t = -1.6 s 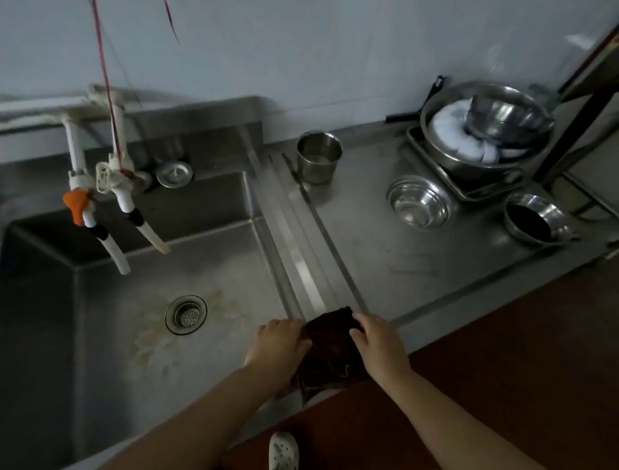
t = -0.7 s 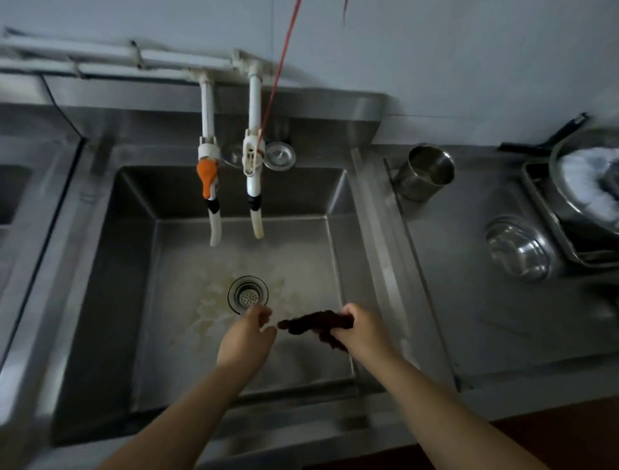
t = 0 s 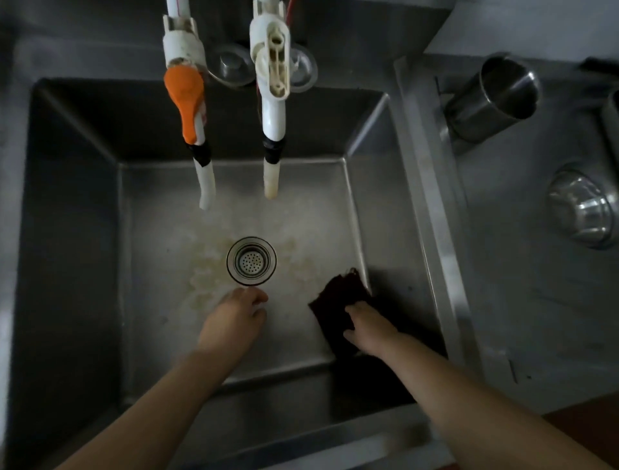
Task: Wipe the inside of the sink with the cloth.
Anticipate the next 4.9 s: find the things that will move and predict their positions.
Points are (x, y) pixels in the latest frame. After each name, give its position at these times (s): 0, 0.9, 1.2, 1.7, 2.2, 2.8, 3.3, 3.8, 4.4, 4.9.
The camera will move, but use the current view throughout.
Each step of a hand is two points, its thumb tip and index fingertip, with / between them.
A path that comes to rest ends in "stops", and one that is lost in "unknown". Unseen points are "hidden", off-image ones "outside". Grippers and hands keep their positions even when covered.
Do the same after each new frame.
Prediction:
dark maroon cloth: (340, 305) (325, 182) (322, 181) (315, 278) (300, 304) (273, 187) (289, 261) (248, 326) (240, 211) (272, 295)
left hand: (259, 306)/(265, 292) (262, 283)/(265, 267) (252, 292)/(256, 273) (226, 302)/(226, 283) (198, 308)/(203, 287) (170, 265)/(172, 252) (84, 243)/(87, 232) (30, 227)/(46, 218) (29, 222)/(47, 224) (26, 221)/(43, 223)
right hand: (342, 329)/(348, 306) (307, 193)/(315, 173) (305, 197)/(305, 174) (302, 307)/(295, 278) (287, 333)/(275, 305) (260, 207)/(255, 180) (277, 288)/(276, 263) (256, 362)/(232, 339) (229, 236)/(222, 208) (265, 328)/(254, 301)

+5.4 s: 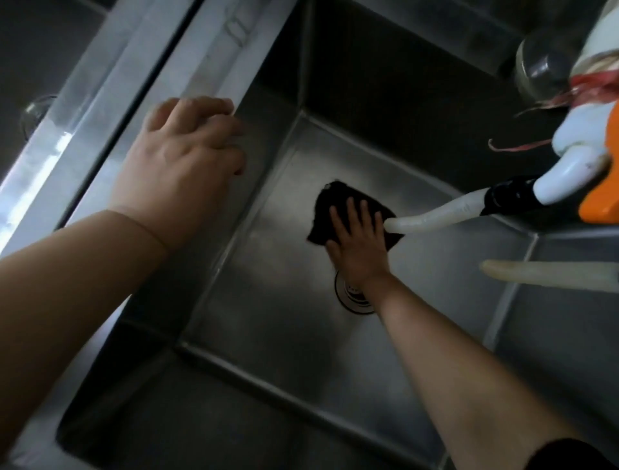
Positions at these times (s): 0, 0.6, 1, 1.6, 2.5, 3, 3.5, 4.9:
dark maroon cloth: (350, 217) (354, 160) (291, 181) (230, 328) (263, 297) (382, 356) (383, 280) (386, 284)
left hand: (230, 155)/(233, 164) (235, 143)/(234, 158) (236, 145)/(238, 157) (223, 155)/(232, 166) (229, 158)/(235, 146) (297, 267)/(297, 252) (334, 307)/(352, 270) (332, 314)/(355, 271)
right hand: (331, 242)/(335, 209) (321, 173)/(335, 140) (265, 209)/(269, 174) (212, 364)/(193, 340) (243, 330)/(228, 300) (361, 387)/(355, 351) (353, 305)/(355, 282) (357, 302)/(361, 287)

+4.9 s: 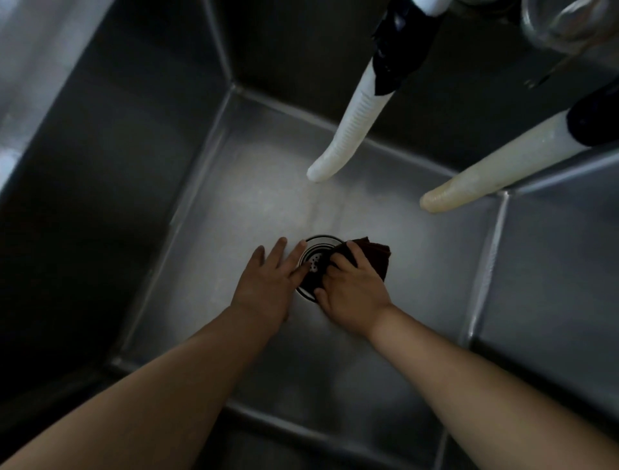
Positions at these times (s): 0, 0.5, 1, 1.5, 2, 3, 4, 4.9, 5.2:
dark maroon cloth: (348, 265) (350, 267) (346, 281) (369, 307) (444, 200) (387, 459) (313, 460) (267, 214) (342, 174)
left hand: (291, 307)/(312, 254) (290, 305)/(312, 254) (292, 311)/(311, 252) (293, 310)/(303, 244) (293, 310)/(290, 241) (208, 330)/(223, 270) (94, 376)/(123, 307) (53, 139)/(46, 36) (49, 135)/(56, 33)
right hand: (316, 287)/(322, 272) (312, 284)/(320, 258) (304, 279)/(308, 262) (334, 334)/(335, 295) (409, 209)/(422, 177) (352, 460)/(372, 449) (314, 464)/(295, 443) (253, 257)/(251, 215) (322, 201)/(340, 164)

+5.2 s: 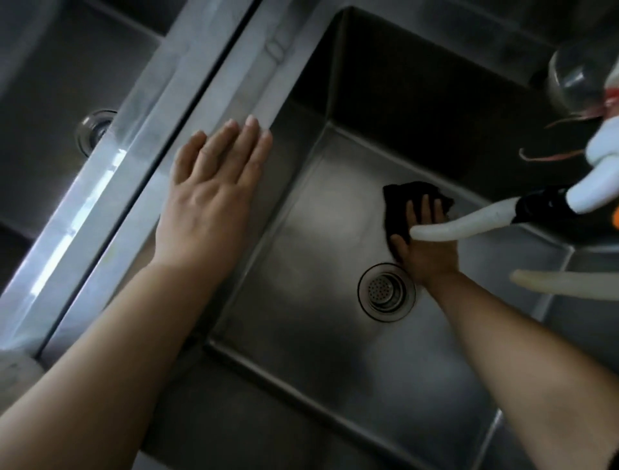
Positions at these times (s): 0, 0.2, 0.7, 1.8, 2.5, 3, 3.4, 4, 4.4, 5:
dark maroon cloth: (416, 213) (409, 191) (332, 169) (391, 350) (379, 242) (380, 360) (294, 261) (464, 230) (476, 353) (298, 355)
left hand: (235, 192)/(259, 127) (237, 187)/(258, 126) (239, 176)/(257, 123) (237, 190)/(259, 129) (240, 190)/(260, 130) (238, 188)/(258, 129) (240, 194)/(258, 132) (341, 252)/(358, 207) (313, 276)/(325, 237) (274, 284)/(284, 248)
right hand: (394, 235)/(414, 203) (373, 207)/(400, 180) (304, 188)/(314, 156) (365, 381)/(371, 340) (354, 263)/(366, 228) (358, 390)/(358, 344) (271, 299)/(268, 259) (432, 244)/(451, 212) (437, 358)/(460, 333) (289, 386)/(272, 363)

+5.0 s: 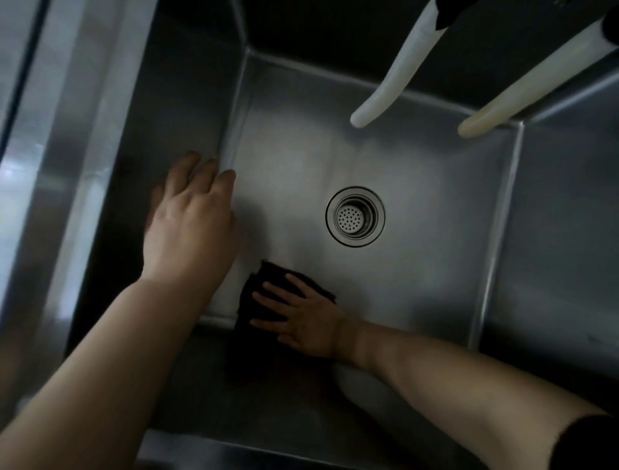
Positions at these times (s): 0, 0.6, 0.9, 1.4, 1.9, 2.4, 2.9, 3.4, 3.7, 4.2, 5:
dark maroon cloth: (282, 300) (449, 304) (468, 236) (484, 140) (416, 223) (369, 267) outside hidden hidden hidden outside
left hand: (222, 218)/(224, 178) (301, 197)/(299, 157) (307, 195)/(303, 156) (274, 214)/(273, 181) (277, 227)/(266, 186) (284, 314)/(272, 246) unknown
right hand: (281, 332)/(258, 316) (418, 325)/(437, 286) (431, 246)/(462, 215) (455, 146)/(483, 118) (407, 245)/(400, 214) (377, 283)/(364, 242) outside unknown

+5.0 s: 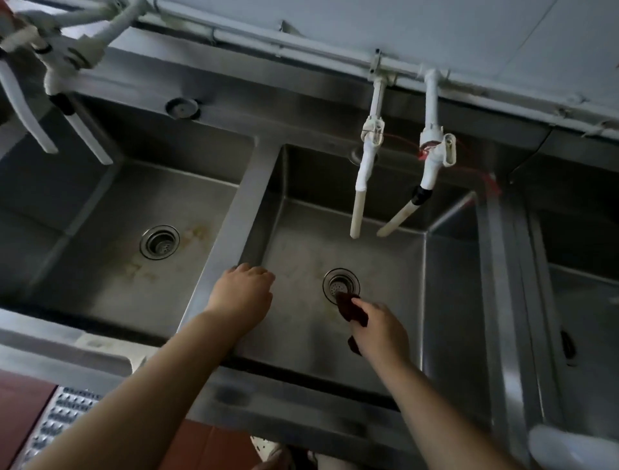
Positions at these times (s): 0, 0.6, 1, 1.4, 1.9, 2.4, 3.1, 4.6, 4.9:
dark maroon cloth: (352, 315) (312, 315) (315, 257) (327, 228) (284, 324) (299, 230) (275, 289) (270, 331) (327, 343)
left hand: (270, 287)/(273, 277) (268, 230)/(268, 232) (269, 222)/(264, 229) (267, 221)/(262, 229) (264, 227)/(263, 232) (266, 223)/(263, 230) (265, 223)/(265, 228) (262, 222)/(265, 218) (275, 242)/(273, 241)
right hand: (352, 316)/(352, 294) (307, 335)/(301, 311) (305, 265)/(306, 245) (314, 234)/(321, 218) (276, 345)/(273, 319) (286, 241)/(291, 221) (258, 304)/(261, 279) (262, 355)/(251, 335) (323, 370)/(311, 344)

